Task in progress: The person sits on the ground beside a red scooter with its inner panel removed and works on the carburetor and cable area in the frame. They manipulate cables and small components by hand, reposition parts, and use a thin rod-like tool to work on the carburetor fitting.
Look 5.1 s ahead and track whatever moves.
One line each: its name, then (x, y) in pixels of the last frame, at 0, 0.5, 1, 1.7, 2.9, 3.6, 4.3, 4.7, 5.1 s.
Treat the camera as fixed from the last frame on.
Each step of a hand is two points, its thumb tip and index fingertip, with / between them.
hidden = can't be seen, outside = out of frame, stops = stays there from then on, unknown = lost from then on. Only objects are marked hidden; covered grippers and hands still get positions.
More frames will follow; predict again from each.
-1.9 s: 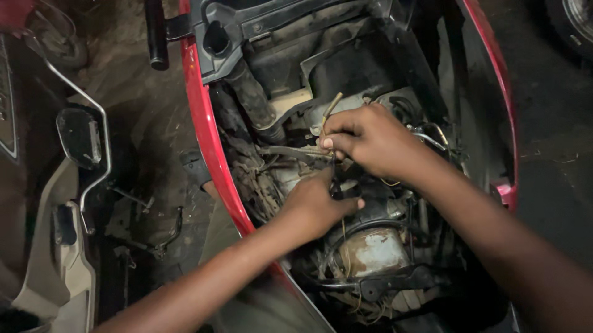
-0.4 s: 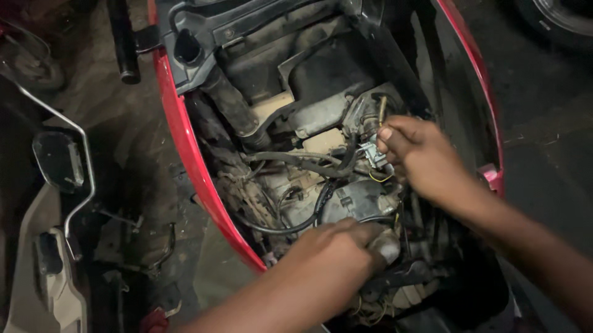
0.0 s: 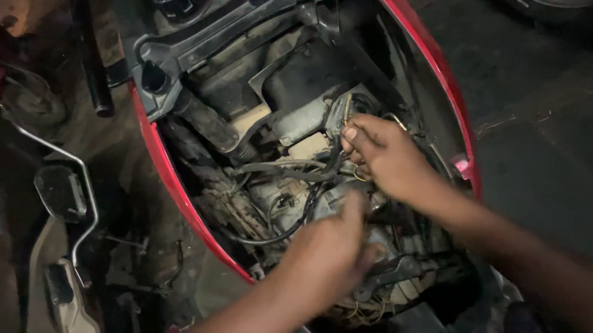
thin yellow wire with tan sleeved tip: (347, 111) (349, 109) (356, 103) (343, 101) (373, 88) (372, 88) (367, 93) stops
black electrical tape roll: (368, 226) (367, 207) (366, 190) (383, 178) hidden hidden hidden hidden hidden
left hand: (375, 248)/(360, 212) (350, 231)/(371, 189) (366, 224)/(357, 196) (367, 192)/(365, 160) (393, 277)/(389, 264) (377, 230)/(369, 213) (382, 262)/(374, 250) (389, 236)/(371, 212) (382, 216)/(377, 190)
right hand: (347, 132)/(346, 151) (350, 133)/(351, 151) (356, 120)/(360, 140) (345, 115)/(353, 132) (371, 100)/(378, 120) (370, 105)/(377, 125) (365, 105)/(370, 125) stops

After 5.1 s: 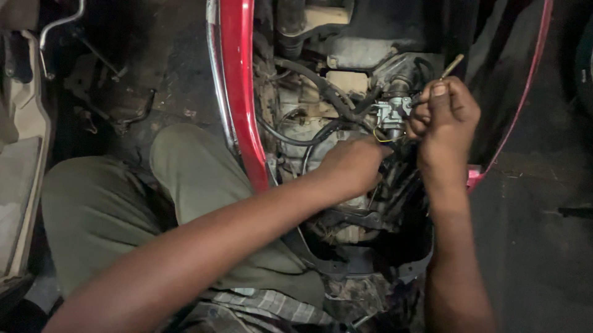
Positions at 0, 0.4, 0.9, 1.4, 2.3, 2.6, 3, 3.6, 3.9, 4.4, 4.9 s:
thin yellow wire with tan sleeved tip: (450, 68) (441, 70) (454, 71) (456, 71) (447, 74) (446, 74) (445, 73) (447, 73) (432, 76) (446, 75) (456, 73)
black electrical tape roll: hidden hidden hidden (389, 175) (382, 186) (380, 189) (384, 175) (357, 168) (339, 180) (351, 212) hidden
left hand: (376, 174)/(385, 153) (345, 192)/(347, 176) (369, 226)/(371, 216) (367, 160)/(374, 145) (350, 196)/(361, 183) (376, 204)/(369, 165) (395, 193)/(382, 155) (359, 182)/(361, 165) (331, 193)/(334, 181) (332, 240)/(345, 221) (361, 226)/(365, 216)
right hand: (438, 81)/(428, 101) (432, 80)/(420, 100) (443, 80)/(429, 100) (445, 82)/(431, 101) (434, 86)/(423, 104) (435, 86)/(422, 103) (431, 87)/(419, 104) (434, 86)/(422, 104) (422, 89)/(413, 106) (439, 86)/(426, 105) (445, 86)/(431, 105)

